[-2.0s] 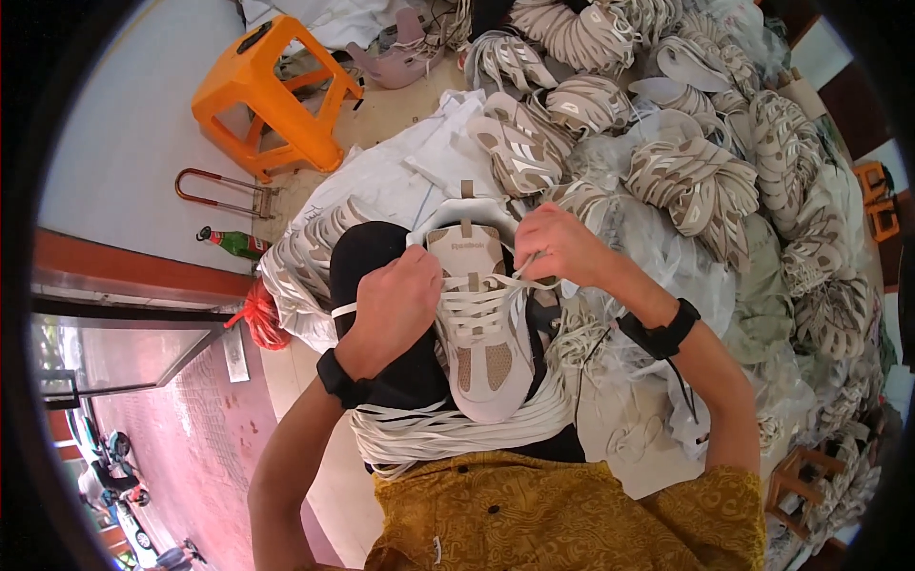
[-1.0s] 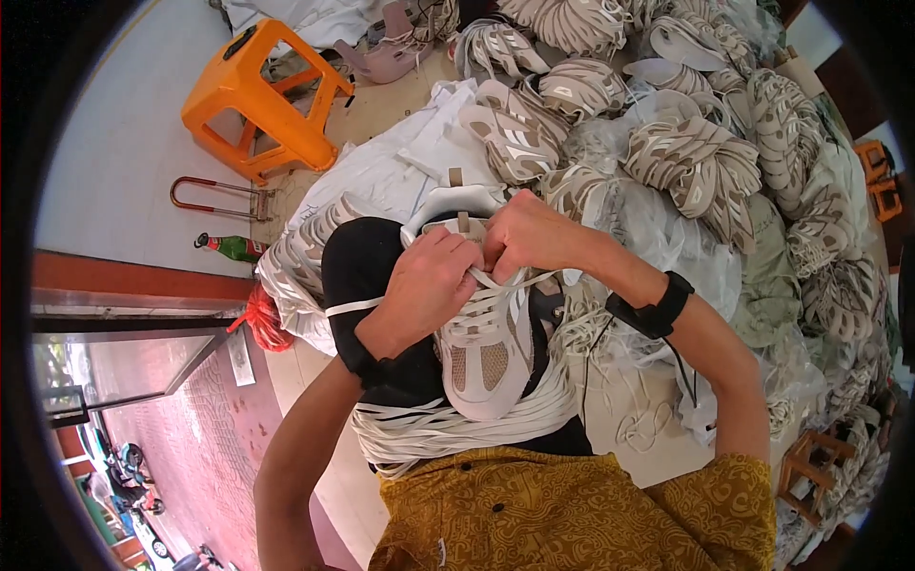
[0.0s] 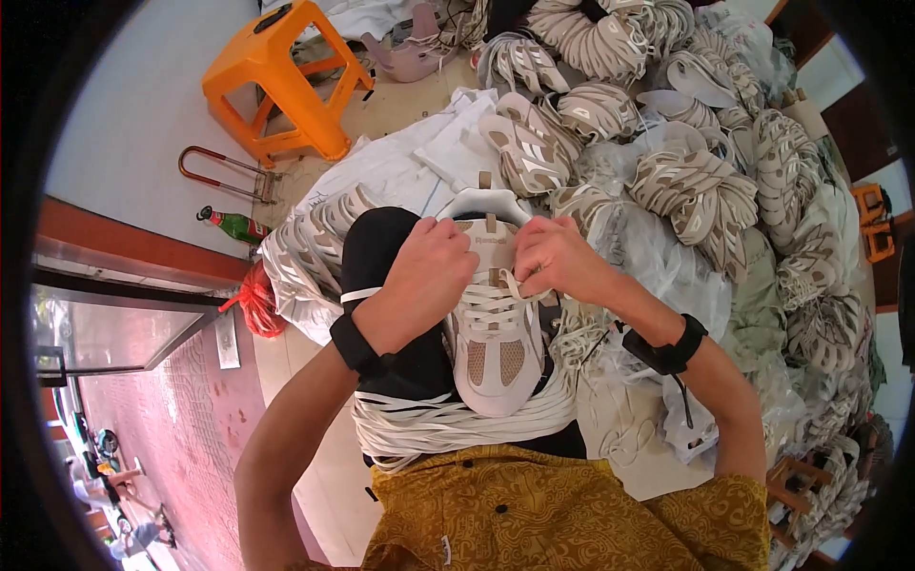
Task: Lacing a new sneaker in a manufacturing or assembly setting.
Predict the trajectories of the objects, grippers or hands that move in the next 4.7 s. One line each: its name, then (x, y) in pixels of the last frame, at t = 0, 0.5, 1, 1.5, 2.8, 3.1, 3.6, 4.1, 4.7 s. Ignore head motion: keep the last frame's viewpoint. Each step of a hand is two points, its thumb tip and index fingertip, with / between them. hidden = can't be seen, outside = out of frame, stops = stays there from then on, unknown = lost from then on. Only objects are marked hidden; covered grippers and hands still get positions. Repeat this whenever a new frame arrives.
white shoelace: (490, 300) (490, 296) (487, 289) (487, 289) (486, 281) (488, 282) (491, 282) (476, 293) (490, 289)
left hand: (464, 277)/(460, 271) (469, 255)/(463, 254) (414, 246)/(415, 242) (363, 245)/(367, 235) (127, 337)/(129, 326) (125, 341)/(126, 333) (294, 241)/(314, 233) (440, 271)/(442, 266) (454, 285)/(452, 279)
right hand: (527, 294)/(531, 287) (533, 295)/(531, 286) (520, 278)/(528, 276) (519, 280)/(527, 273) (686, 206)/(682, 199) (780, 216)/(777, 210) (732, 204)/(725, 187) (478, 285)/(477, 282) (531, 257)/(527, 256)

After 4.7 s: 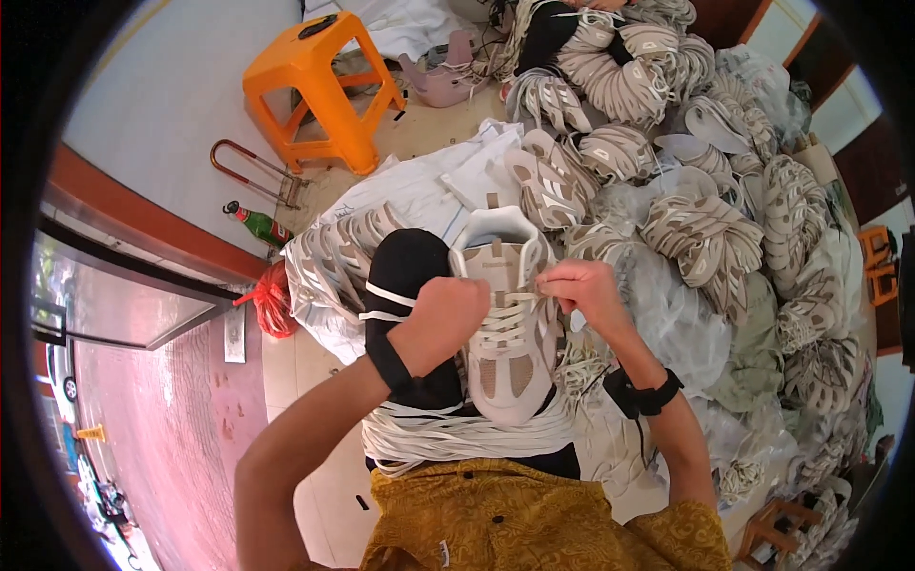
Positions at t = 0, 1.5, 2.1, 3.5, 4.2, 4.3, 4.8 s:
left hand: (472, 306)/(471, 300) (508, 287)/(506, 288) (424, 194)/(448, 198) (199, 242)/(200, 235) (454, 276)/(454, 277) (456, 278)/(456, 278) (467, 289)/(469, 283)
right hand: (545, 287)/(541, 286) (533, 293)/(535, 284) (508, 294)/(503, 289) (802, 233)/(796, 225) (500, 289)/(497, 280) (495, 290)/(498, 286) (496, 291)/(497, 293)

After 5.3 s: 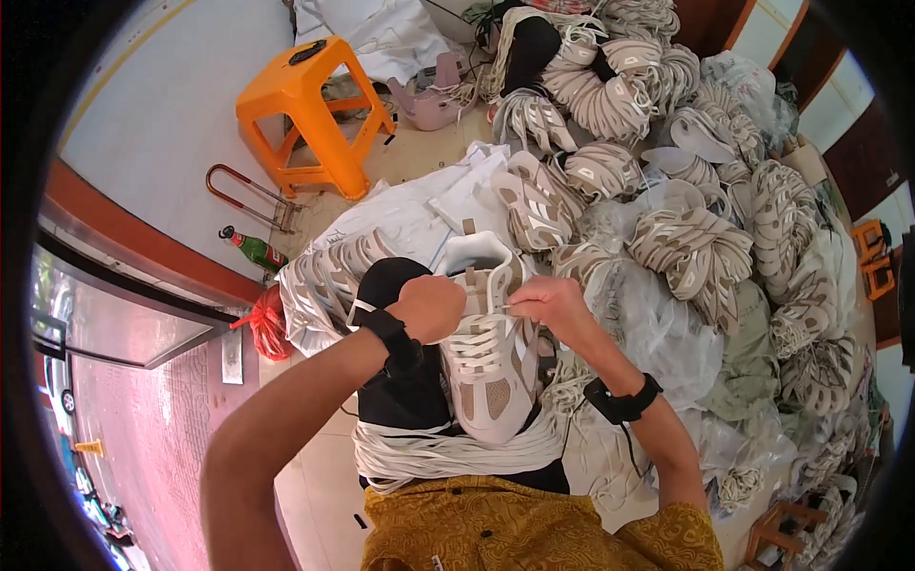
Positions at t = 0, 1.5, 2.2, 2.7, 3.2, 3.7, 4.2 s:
white shoelace: (478, 338) (480, 332) (461, 328) (478, 318) (488, 316) (475, 341) (477, 340)
left hand: (448, 311)/(442, 310) (420, 299)/(428, 309) (252, 230)/(262, 203) (236, 258)/(241, 251) (351, 243)/(360, 240) (436, 297)/(437, 294) (442, 299)/(443, 298)
right hand: (517, 311)/(514, 304) (507, 309)/(497, 287) (633, 232)/(622, 231) (731, 220)/(720, 215) (636, 245)/(630, 242) (480, 334)/(484, 328) (480, 335)/(485, 329)

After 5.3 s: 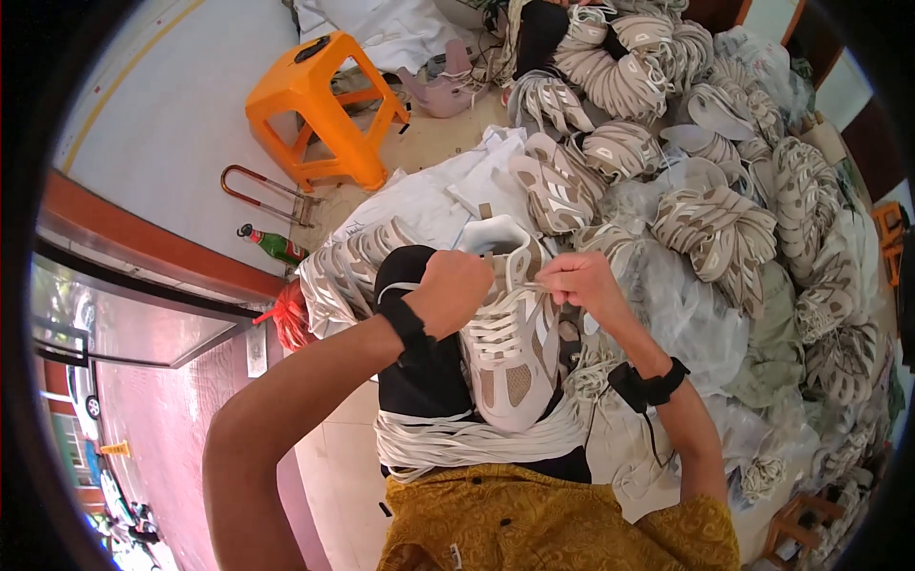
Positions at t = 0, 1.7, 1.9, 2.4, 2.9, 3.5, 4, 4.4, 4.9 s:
beige laced sneaker upper: (505, 333) (501, 340) (508, 327) (503, 325) (511, 324) (615, 203) (614, 248) (571, 261) (550, 285)
white shoelace: (496, 325) (493, 328) (492, 308) (486, 302) (492, 314) (601, 171) (573, 226) hidden hidden
stack of laced sneaker uppers: (603, 246) (603, 246) (603, 246) (603, 246) (603, 246) (603, 246) (538, 262) (510, 272) (594, 250)
left hand: (470, 292)/(463, 289) (509, 283)/(510, 283) (472, 251)/(473, 243) (365, 135)/(362, 136) (483, 231)/(481, 228) (447, 212)/(445, 213) (505, 264)/(499, 240) (511, 239)/(509, 237) (497, 249)/(494, 255)
right hand: (546, 277)/(538, 277) (524, 286)/(526, 282) (549, 270)/(535, 252) (543, 283)/(532, 239) (548, 318)/(539, 294) (654, 173)/(637, 163) (634, 251)/(630, 225) (582, 274)/(572, 264) (534, 298)/(534, 300)

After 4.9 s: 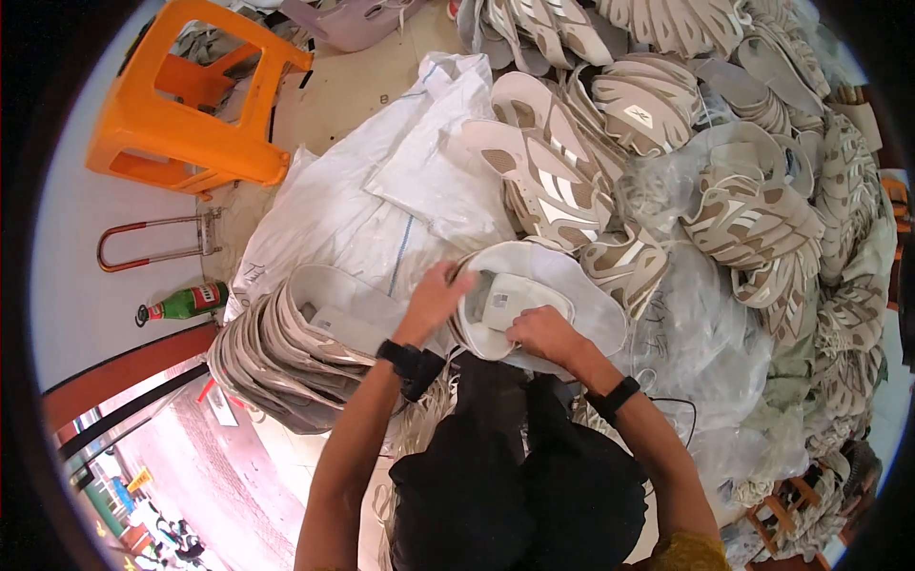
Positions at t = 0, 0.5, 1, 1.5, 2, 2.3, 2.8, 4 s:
beige unlaced sneaker upper: hidden hidden hidden (344, 321) (359, 352) (364, 346) (365, 323) (859, 470)
stack of laced sneaker uppers: (608, 271) (619, 269) (628, 268) (618, 293) stops
left hand: (462, 271)/(458, 272) (439, 265)/(451, 280) (434, 279)/(447, 292) (364, 383)/(362, 379) (322, 291)/(316, 278) (339, 289)/(328, 289) (348, 333)/(335, 333) (416, 445)/(409, 403)
right hand: (520, 338)/(520, 339) (497, 342)/(501, 342) (497, 337)/(493, 326) (372, 343)/(360, 324) (368, 342)/(372, 333) (417, 369)/(402, 334) (388, 348)/(379, 330) unknown

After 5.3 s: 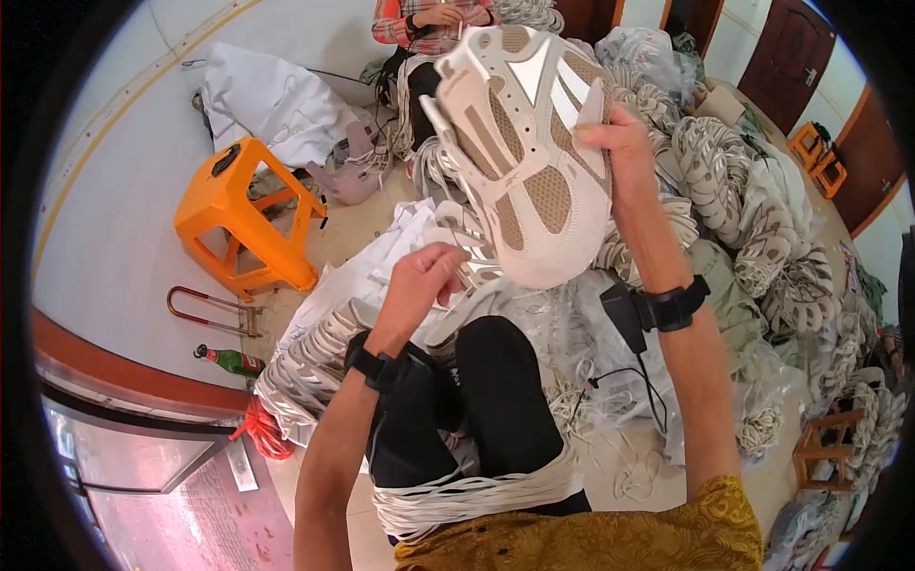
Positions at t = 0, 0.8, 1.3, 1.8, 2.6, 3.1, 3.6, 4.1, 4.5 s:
beige unlaced sneaker upper: (522, 157) (490, 383) (472, 384) (472, 384) (472, 384) (472, 384) (472, 384) (472, 384) (464, 379)
white shoelace: hidden hidden hidden (504, 471) (554, 400) (482, 406) (485, 384) (487, 386) (498, 379)
left hand: (455, 249)/(467, 265) (469, 410)/(459, 391) (464, 448)/(464, 444) (488, 488)/(483, 484) (463, 491)/(450, 492) (477, 419)/(474, 431) (446, 412)/(457, 433) (464, 402)/(482, 403) (513, 461)/(512, 429)
right hand: (577, 134)/(562, 102) (533, 392)/(517, 379) (543, 453)/(544, 444) (530, 472)/(527, 467) (689, 261)/(690, 255) (553, 376)/(517, 321) (573, 339)/(568, 327) (480, 441)/(475, 438) (508, 379)/(510, 374)

